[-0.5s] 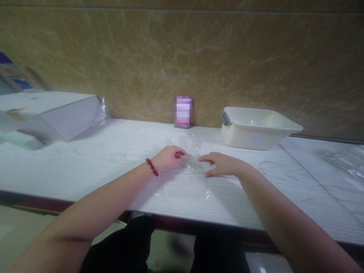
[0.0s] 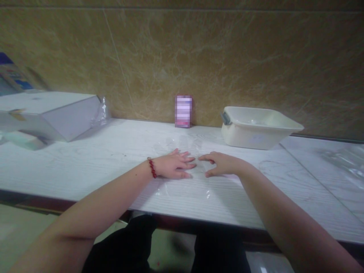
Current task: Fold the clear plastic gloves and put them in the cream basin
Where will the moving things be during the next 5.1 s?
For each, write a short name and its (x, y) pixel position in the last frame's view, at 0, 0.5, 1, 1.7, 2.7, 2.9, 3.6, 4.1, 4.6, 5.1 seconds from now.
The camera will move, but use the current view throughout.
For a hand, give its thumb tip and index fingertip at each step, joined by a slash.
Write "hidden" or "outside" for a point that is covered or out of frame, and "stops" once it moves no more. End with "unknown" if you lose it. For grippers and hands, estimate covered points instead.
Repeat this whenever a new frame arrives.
clear plastic glove: (184, 168) (185, 168) (185, 168) (185, 168) (185, 169) (185, 168) (184, 168) (185, 167) (180, 164) (176, 165)
left hand: (189, 178)/(197, 168) (181, 167)/(186, 161) (183, 177)/(192, 168) (180, 172)/(188, 167) (182, 173)/(191, 166) unknown
right hand: (207, 177)/(198, 159) (207, 177)/(199, 159) (207, 177)/(199, 159) (208, 177)/(200, 159) (209, 177)/(200, 159) (209, 177)/(200, 159) (209, 177)/(200, 159) (206, 169)/(200, 155) (197, 156)/(193, 150) (188, 151)/(183, 145)

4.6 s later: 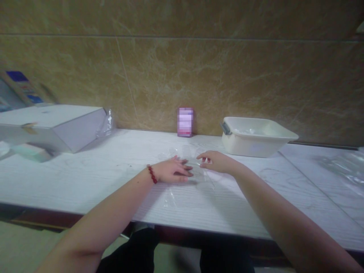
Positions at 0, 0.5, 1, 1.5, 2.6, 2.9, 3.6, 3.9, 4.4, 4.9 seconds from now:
clear plastic glove: (185, 174) (181, 175) (178, 174) stops
left hand: (187, 182)/(193, 178) (187, 182)/(191, 180) (157, 149)/(157, 149) (160, 155)/(160, 157) (167, 153)/(166, 147) (169, 153)/(167, 146) (173, 160)/(171, 154) (171, 167)/(170, 159) (170, 170)/(169, 163) (168, 169)/(169, 162)
right hand: (201, 166)/(197, 160) (193, 161)/(187, 155) (192, 166)/(185, 158) (192, 164)/(184, 162) (182, 158)/(178, 154) (172, 150)/(168, 146) (177, 152)/(176, 153) (178, 153)/(177, 153) (179, 152)/(178, 153) (177, 156)/(176, 153)

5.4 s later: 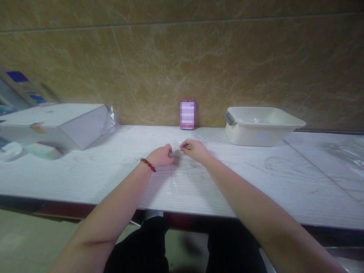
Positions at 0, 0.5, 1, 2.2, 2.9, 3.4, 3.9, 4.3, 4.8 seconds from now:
right hand: (182, 150)/(180, 149) (184, 149)/(181, 149) (187, 152)/(183, 152) (190, 151)/(184, 152) (191, 152)/(185, 152) stops

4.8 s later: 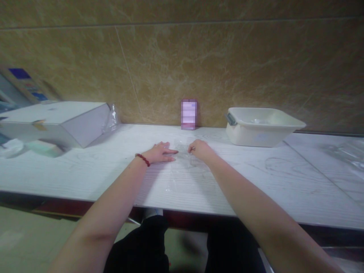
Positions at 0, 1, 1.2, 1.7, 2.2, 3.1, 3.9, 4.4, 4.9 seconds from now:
right hand: (193, 150)/(188, 152) (178, 156)/(178, 152) (179, 156)/(179, 152) (182, 156)/(183, 151) (187, 155)/(187, 150) (191, 154)/(190, 150) (198, 144)/(195, 142) (199, 193)/(196, 191) (198, 189)/(196, 190)

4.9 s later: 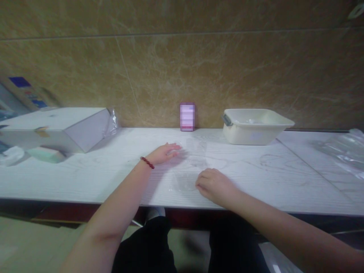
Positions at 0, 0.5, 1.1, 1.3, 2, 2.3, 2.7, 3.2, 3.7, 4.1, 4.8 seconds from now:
clear plastic glove: (188, 165) (188, 165) (188, 163) (188, 161) (189, 155) (188, 155) (191, 155) (192, 153) (193, 154) stops
left hand: (179, 154)/(182, 150) (190, 168)/(196, 164) (188, 164)/(194, 163) (183, 156)/(190, 157) (184, 173)/(193, 162) (187, 161)/(191, 162) (186, 161)/(192, 161) (180, 162)/(183, 161) (181, 160)/(184, 161) (178, 168)/(185, 160) (177, 170)/(185, 164)
right hand: (199, 186)/(198, 187) (200, 187)/(198, 188) (203, 182)/(199, 183) (204, 175)/(200, 176) (202, 160)/(202, 162) (213, 162)/(200, 153) (207, 166)/(201, 162) (207, 161)/(203, 163) stops

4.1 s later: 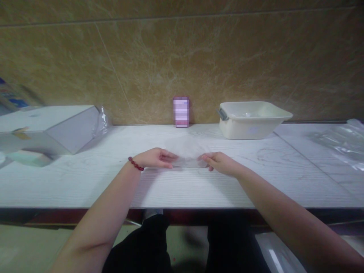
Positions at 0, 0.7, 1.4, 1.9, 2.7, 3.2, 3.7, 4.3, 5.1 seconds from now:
left hand: (171, 167)/(178, 158) (169, 170)/(178, 162) (175, 162)/(177, 164) (177, 151)/(175, 154) (177, 148)/(175, 152) (175, 150)/(171, 145) (172, 150)/(167, 146) (174, 167)/(174, 157) (174, 152)/(171, 146)
right hand: (203, 158)/(198, 161) (202, 157)/(197, 161) (202, 158)/(200, 161) (204, 154)/(203, 155) (201, 151)/(202, 152) (202, 150)/(203, 144) (204, 151)/(202, 152) (205, 154)/(202, 153) (206, 151)/(204, 148)

